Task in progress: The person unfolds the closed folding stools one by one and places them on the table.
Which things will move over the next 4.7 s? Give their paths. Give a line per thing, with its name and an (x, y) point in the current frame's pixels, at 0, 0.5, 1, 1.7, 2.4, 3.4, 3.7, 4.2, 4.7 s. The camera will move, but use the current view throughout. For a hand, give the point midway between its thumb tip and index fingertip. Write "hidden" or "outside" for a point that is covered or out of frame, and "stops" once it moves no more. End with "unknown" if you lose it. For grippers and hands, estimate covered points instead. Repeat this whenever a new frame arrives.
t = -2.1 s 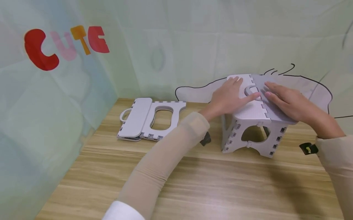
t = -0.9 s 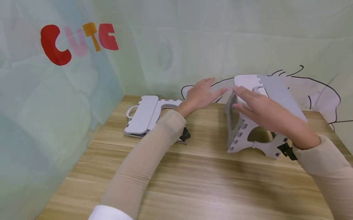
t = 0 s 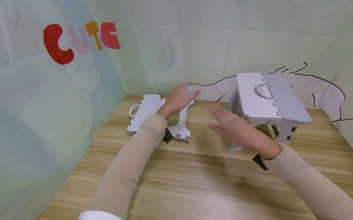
white and gray folding stool: (159, 117) (159, 117) (159, 117) (161, 116) (161, 115) (161, 115) (162, 114) (161, 113) (161, 110)
left hand: (188, 87) (174, 89) (159, 93) (138, 104) (133, 107) (131, 106) (131, 106) (131, 105) (130, 99)
right hand: (202, 115) (189, 122) (180, 126) (172, 130) (169, 130) unknown

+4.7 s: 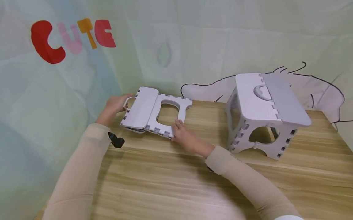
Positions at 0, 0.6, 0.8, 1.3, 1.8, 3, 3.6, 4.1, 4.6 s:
white and gray folding stool: (157, 112) (158, 110) (158, 109) (160, 106) (163, 104) (175, 99) (181, 98) (187, 98) (193, 98)
left hand: (125, 99) (126, 94) (126, 92) (127, 86) (132, 79) (155, 63) (166, 61) (177, 60) (189, 60)
right hand: (165, 132) (167, 131) (168, 130) (170, 129) (172, 128) (179, 126) (181, 126) stops

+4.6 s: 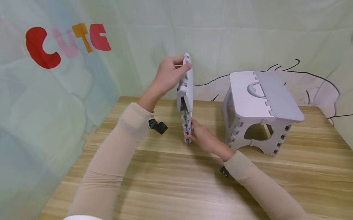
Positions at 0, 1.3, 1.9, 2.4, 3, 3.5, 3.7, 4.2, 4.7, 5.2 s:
left hand: (182, 61) (179, 61) (164, 76) (166, 102) (178, 119) (180, 120) (180, 121) (180, 122) (179, 123) (176, 123)

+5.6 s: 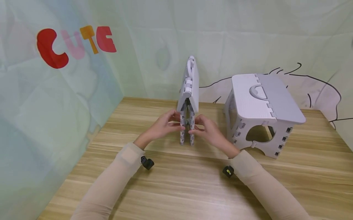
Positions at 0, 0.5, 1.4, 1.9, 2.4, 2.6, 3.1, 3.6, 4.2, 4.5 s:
white and gray folding stool: (188, 101) (186, 102) (183, 102) (182, 102) (181, 102) (180, 103) (179, 103) stops
left hand: (177, 122) (174, 122) (168, 122) (165, 121) (163, 121) (162, 121) (159, 121) (158, 121) stops

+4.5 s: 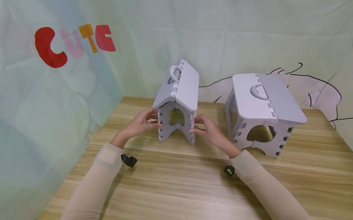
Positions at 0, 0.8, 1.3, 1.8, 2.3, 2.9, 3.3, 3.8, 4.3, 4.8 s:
left hand: (156, 120) (153, 119) (152, 119) (152, 120) (147, 109) (150, 85) (160, 85) (161, 85) stops
right hand: (185, 126) (185, 126) (185, 126) (185, 126) (190, 112) (185, 88) (175, 85) (174, 87) stops

